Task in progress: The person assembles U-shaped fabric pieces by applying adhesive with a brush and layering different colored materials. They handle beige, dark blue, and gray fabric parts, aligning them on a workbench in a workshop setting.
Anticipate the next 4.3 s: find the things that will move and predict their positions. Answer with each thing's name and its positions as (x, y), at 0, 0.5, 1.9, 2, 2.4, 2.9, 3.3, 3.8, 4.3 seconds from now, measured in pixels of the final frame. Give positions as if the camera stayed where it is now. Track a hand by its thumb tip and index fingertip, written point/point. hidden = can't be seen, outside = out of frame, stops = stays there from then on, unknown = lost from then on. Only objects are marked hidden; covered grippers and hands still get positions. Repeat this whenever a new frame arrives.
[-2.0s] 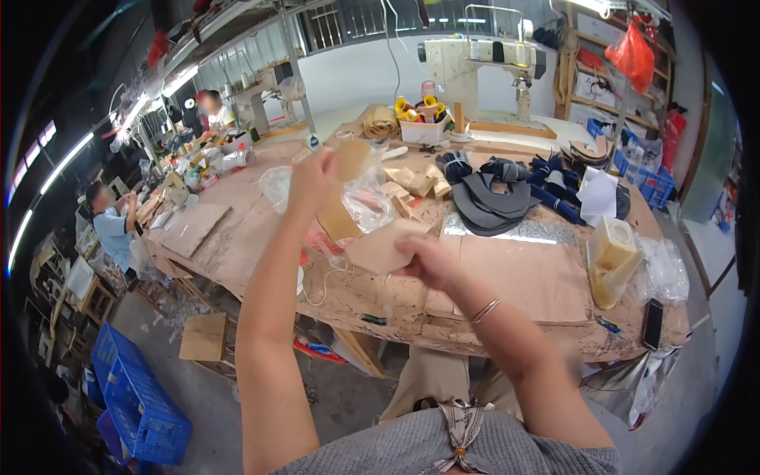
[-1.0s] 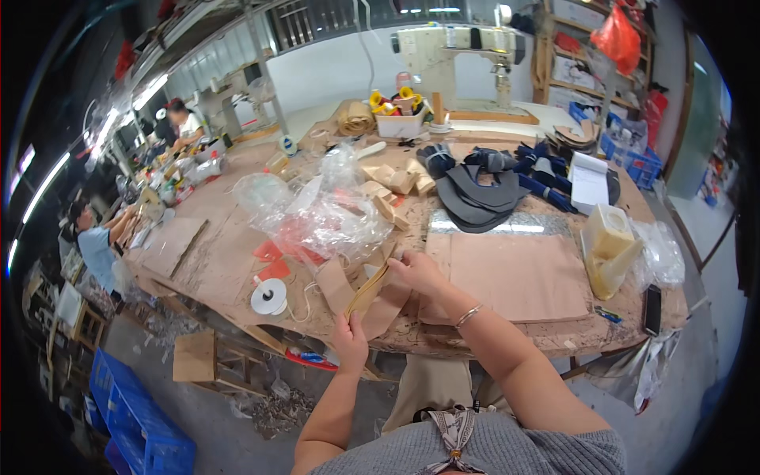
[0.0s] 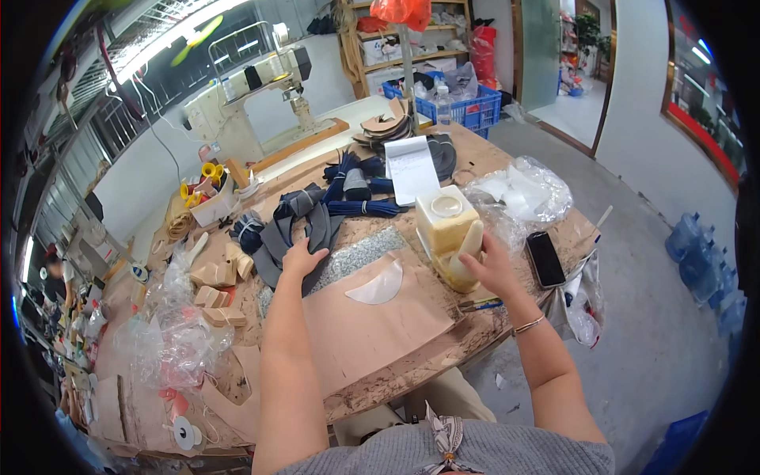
white crescent-shaped piece: (378, 287) (362, 289) (395, 290) (397, 290) (397, 290) (387, 287) (382, 265) (398, 258) (398, 258)
cream cone-shaped glue pot cap: (468, 253) (469, 255) (543, 274) (560, 248) (454, 185) stops
gray and navy U-shaped fabric piece: hidden hidden hidden hidden (337, 287) (318, 283) (318, 293) (358, 341) (360, 344)
stack of gray U-shaped fabric pieces: (297, 243) (297, 251) (310, 274) (310, 274) (310, 267) (308, 263) (307, 267) stops
left hand: (324, 249)/(305, 237) (305, 254)/(307, 238) (458, 192)/(444, 174) (429, 193)/(423, 181) (341, 279)/(332, 266) (338, 297)/(330, 279) (331, 289)/(325, 280) (396, 360)/(383, 343) (380, 370)/(370, 355)
right hand: (465, 256)/(473, 234) (377, 297)/(370, 276) (564, 261)/(571, 261) (582, 234)/(589, 230) (439, 167)/(454, 146) (401, 298)/(391, 279) (402, 258)/(402, 253) (488, 273)/(486, 266) (503, 282)/(500, 281)

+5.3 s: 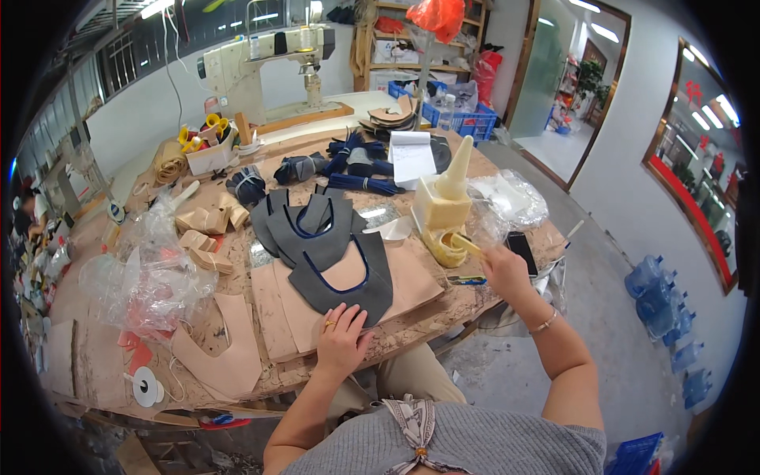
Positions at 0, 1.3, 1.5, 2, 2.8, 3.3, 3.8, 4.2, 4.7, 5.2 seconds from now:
yellow glue brush: (468, 246) (380, 300) (383, 294) (387, 295) (390, 282) (459, 255) (394, 282) (380, 297) (373, 314) (437, 276)
right hand: (483, 265)/(486, 259) (401, 315)/(406, 308) (407, 306)/(411, 299) (411, 307)/(409, 299) (410, 298)/(410, 289) (466, 279)/(465, 269) (406, 296)/(411, 296) (398, 308)/(404, 306) (402, 317)/(400, 309) (458, 288)/(459, 278)

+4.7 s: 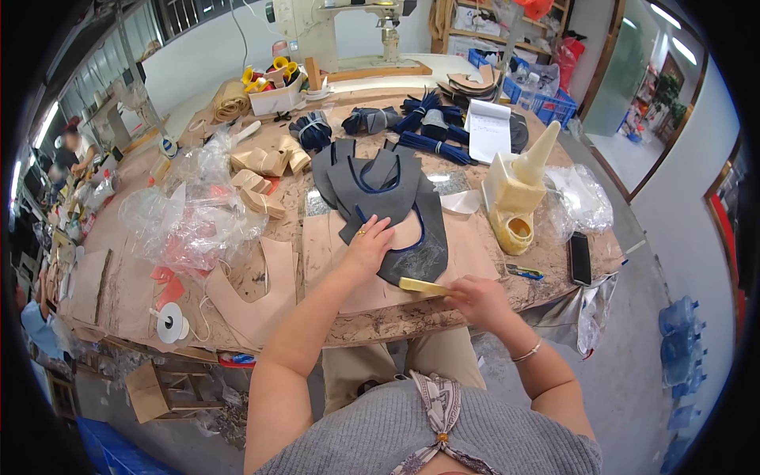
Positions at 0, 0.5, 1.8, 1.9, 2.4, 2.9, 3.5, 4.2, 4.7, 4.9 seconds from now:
white crescent-shaped piece: (461, 203) (461, 203) (439, 224) (436, 225) (443, 249) (407, 269) stops
yellow glue brush: (424, 287) (496, 261) (546, 228) stops
left hand: (386, 247)/(393, 230) (378, 246)/(387, 234) (424, 218)/(426, 215) (426, 227)/(426, 221) (440, 260)/(436, 252) (382, 254)/(373, 239) (380, 271)/(371, 250) (433, 325)/(417, 283) stops
right hand: (452, 296)/(451, 287) (514, 279)/(517, 268) (522, 210)/(532, 192) (532, 210)/(542, 191) (484, 258)/(490, 246) (434, 253)/(436, 244) (432, 262)/(441, 240) (440, 261)/(446, 245) (432, 283)/(431, 275) (430, 285)/(430, 277)

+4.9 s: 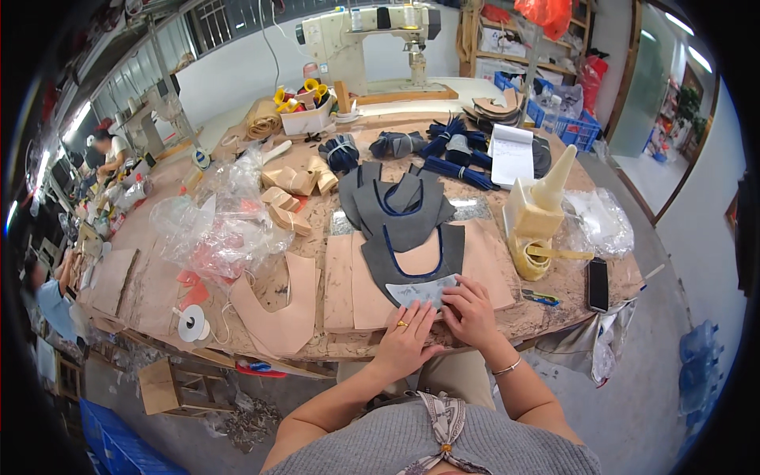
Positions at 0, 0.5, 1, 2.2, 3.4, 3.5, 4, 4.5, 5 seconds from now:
beige U-shaped lining piece: (279, 329) (279, 329) (279, 329) (278, 325) (420, 282) (423, 286) (420, 291) stops
left hand: (440, 348)/(432, 310) (437, 351)/(431, 315) (319, 328)/(298, 303) (303, 342)/(297, 331) (393, 271)/(384, 258) (395, 280)/(384, 267) (393, 286)/(371, 262) (395, 289)/(377, 262) (397, 295)/(382, 269)
right hand: (446, 308)/(446, 299) (445, 310)/(446, 288) (473, 293)/(474, 277) (477, 293)/(476, 288) (443, 266)/(446, 257) (444, 273)/(450, 265) (439, 283)/(453, 273) (440, 284)/(455, 268) (445, 290)/(456, 272)

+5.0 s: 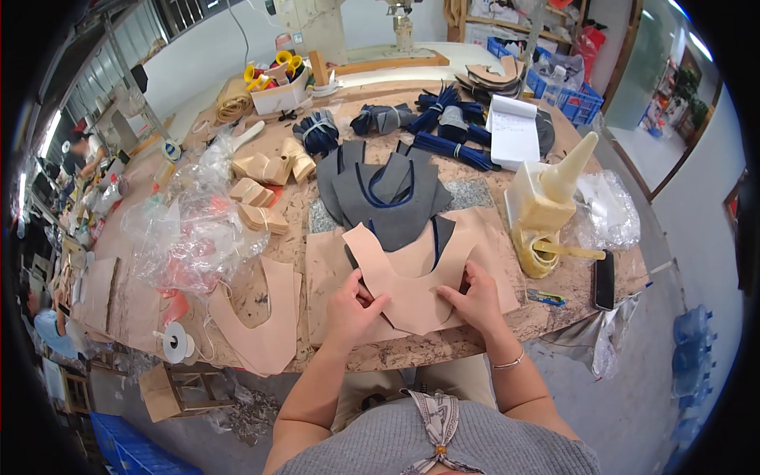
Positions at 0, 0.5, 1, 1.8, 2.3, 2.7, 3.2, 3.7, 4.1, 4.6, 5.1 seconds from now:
beige U-shaped lining piece: (416, 303) (414, 300) (412, 297) (413, 299) (412, 297) (413, 298) (409, 289) stops
gray and navy U-shaped fabric piece: (443, 235) (443, 235) (443, 235) (443, 235) (443, 235) (443, 235) (443, 235) (443, 235) (443, 235) (443, 235) (365, 290)
left hand: (388, 300)/(370, 270) (385, 296)/(361, 266) (382, 292)/(356, 262) (386, 295)/(364, 264) (384, 292)/(360, 263) (385, 293)/(360, 264) (425, 325)/(406, 280) (451, 350)/(435, 296) (454, 345)/(435, 295) (453, 323)/(436, 274) (436, 341)/(421, 292)
right hand: (442, 290)/(453, 269) (438, 286)/(454, 264) (436, 284)/(452, 266) (442, 283)/(452, 262) (437, 284)/(453, 258) (438, 282)/(453, 260) (436, 283)/(454, 256) (442, 241)/(442, 228) (440, 234)/(444, 225) (439, 230)/(450, 215) (458, 216)/(467, 203)

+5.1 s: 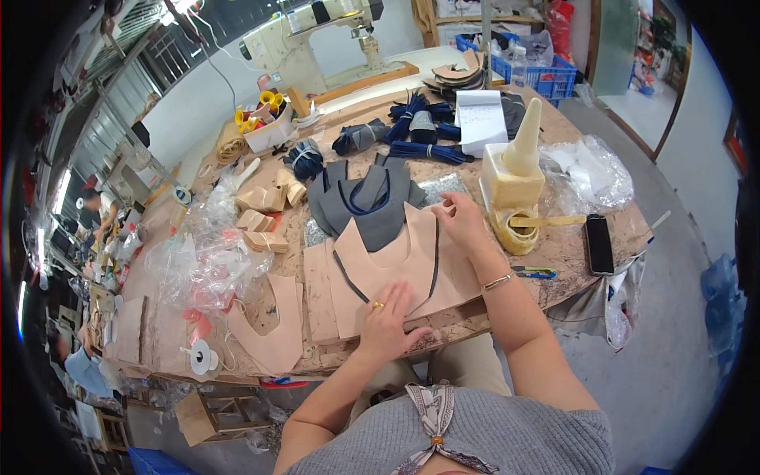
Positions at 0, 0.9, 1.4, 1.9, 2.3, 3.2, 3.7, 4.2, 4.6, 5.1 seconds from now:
beige U-shaped lining piece: (392, 284) (306, 236) (280, 242) (281, 214) (295, 211) (347, 315) (371, 316) (368, 315) (367, 303) hidden
gray and navy U-shaped fabric piece: (357, 290) (282, 219) (261, 219) (259, 196) (285, 239) (323, 346) (337, 352) (332, 356) (331, 348) (334, 327)
stack of gray U-shaped fabric pieces: (365, 201) (365, 201) (365, 201) (365, 201) (378, 206) (366, 202) (347, 204) (325, 216) (259, 262) (259, 262)
gray and navy U-shaped fabric piece: hidden hidden hidden hidden (373, 229) (385, 115) (397, 191) (392, 203) (352, 182) (371, 331)
left hand: (430, 329)/(407, 285) (273, 222)/(281, 201) (253, 217)/(266, 195) (243, 197)/(251, 176) (267, 243)/(264, 230) (327, 345)/(321, 324) (368, 353)/(375, 341) (357, 357)/(368, 347) (362, 344)/(375, 335) (362, 351)/(373, 342)
right hand: (434, 210)/(442, 197) (439, 207)/(444, 198) (436, 209)/(439, 202) (434, 211)/(437, 204) (388, 240)/(386, 215) (411, 148)/(405, 128) (378, 210)/(380, 197) (377, 229)/(385, 201) (364, 193)/(367, 186) (392, 350)/(378, 331)

